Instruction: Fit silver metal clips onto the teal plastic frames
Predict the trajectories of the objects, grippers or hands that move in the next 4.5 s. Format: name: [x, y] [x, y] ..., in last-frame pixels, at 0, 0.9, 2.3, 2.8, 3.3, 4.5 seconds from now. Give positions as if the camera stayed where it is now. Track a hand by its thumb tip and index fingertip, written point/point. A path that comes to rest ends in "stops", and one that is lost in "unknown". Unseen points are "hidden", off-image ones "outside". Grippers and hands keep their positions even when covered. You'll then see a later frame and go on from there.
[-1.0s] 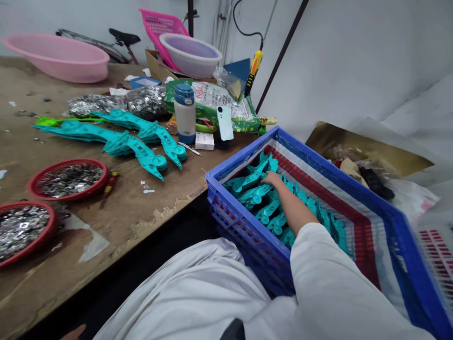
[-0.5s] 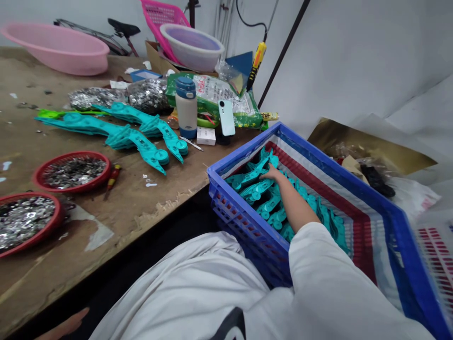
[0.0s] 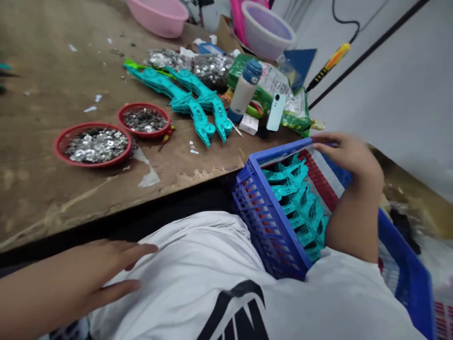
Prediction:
bundle of teal plastic frames: [181, 100] [187, 100] [320, 137] [327, 205] [304, 202] [301, 201]
right hand: [306, 148]/[304, 145] [193, 120]/[184, 104] [301, 153]/[307, 128] [313, 199]/[324, 194] [288, 203]/[301, 195] unknown

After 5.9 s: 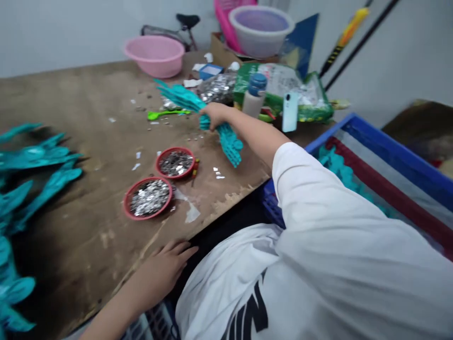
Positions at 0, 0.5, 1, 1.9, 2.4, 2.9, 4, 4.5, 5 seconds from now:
bundle of teal plastic frames: [209, 117] [440, 163] [352, 207] [373, 206] [399, 204] hidden hidden hidden hidden
single teal plastic frame: hidden hidden hidden hidden hidden hidden outside [58, 186] [167, 185]
right hand: [203, 132]/[199, 116] [364, 183]/[378, 181] [338, 211]/[345, 198] unknown

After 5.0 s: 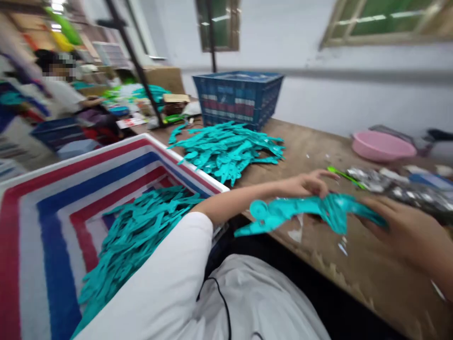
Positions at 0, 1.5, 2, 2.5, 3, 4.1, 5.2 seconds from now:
single teal plastic frame: [333, 208] [286, 224] stops
silver metal clip: hidden hidden hidden [324, 220] [316, 235] [308, 239] hidden
left hand: [330, 209]/[319, 204] [289, 210]/[294, 209] [284, 211]/[290, 211] [281, 203]/[279, 206] [278, 205]/[282, 205] [287, 201]/[291, 202] [322, 214]/[309, 212]
right hand: [357, 215]/[344, 207] [325, 210]/[326, 208] [323, 208]/[324, 209] [325, 218]/[322, 220] [315, 237]/[313, 242] [309, 240]/[307, 243] [309, 211]/[307, 213]

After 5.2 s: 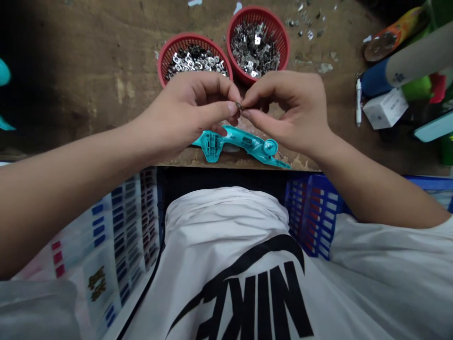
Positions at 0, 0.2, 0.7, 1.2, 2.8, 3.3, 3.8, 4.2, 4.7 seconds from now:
left hand: [261, 108]/[235, 109] [250, 104]/[233, 108] [240, 108]/[232, 108] [236, 115]/[231, 114] unknown
right hand: [234, 106]/[234, 107] [235, 103]/[238, 105] [227, 117]/[222, 104] [230, 113]/[223, 95] [241, 139]/[236, 142] [245, 139]/[240, 142] [248, 127]/[246, 126] [242, 126]/[244, 121] [240, 119]/[244, 121]

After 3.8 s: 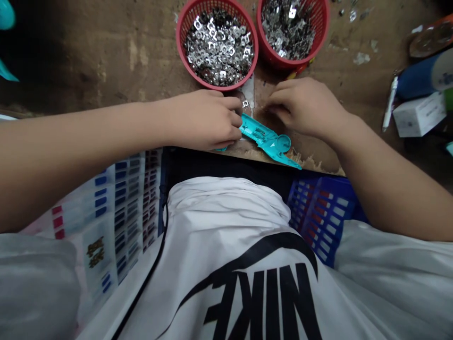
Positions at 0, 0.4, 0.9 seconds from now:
right hand: [264, 116]/[262, 115] [258, 114]/[260, 110] [257, 107]/[261, 109]

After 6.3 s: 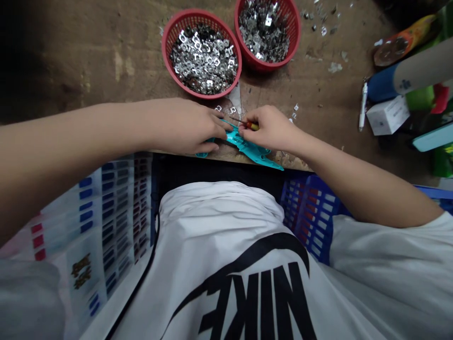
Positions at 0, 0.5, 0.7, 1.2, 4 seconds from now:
small red and yellow screwdriver: [249, 125] [253, 109] [254, 115] [258, 117] hidden
right hand: [239, 131]/[245, 135] [230, 119]/[242, 119] [231, 127]/[241, 125] [231, 128]/[239, 126] [235, 128]/[240, 121]

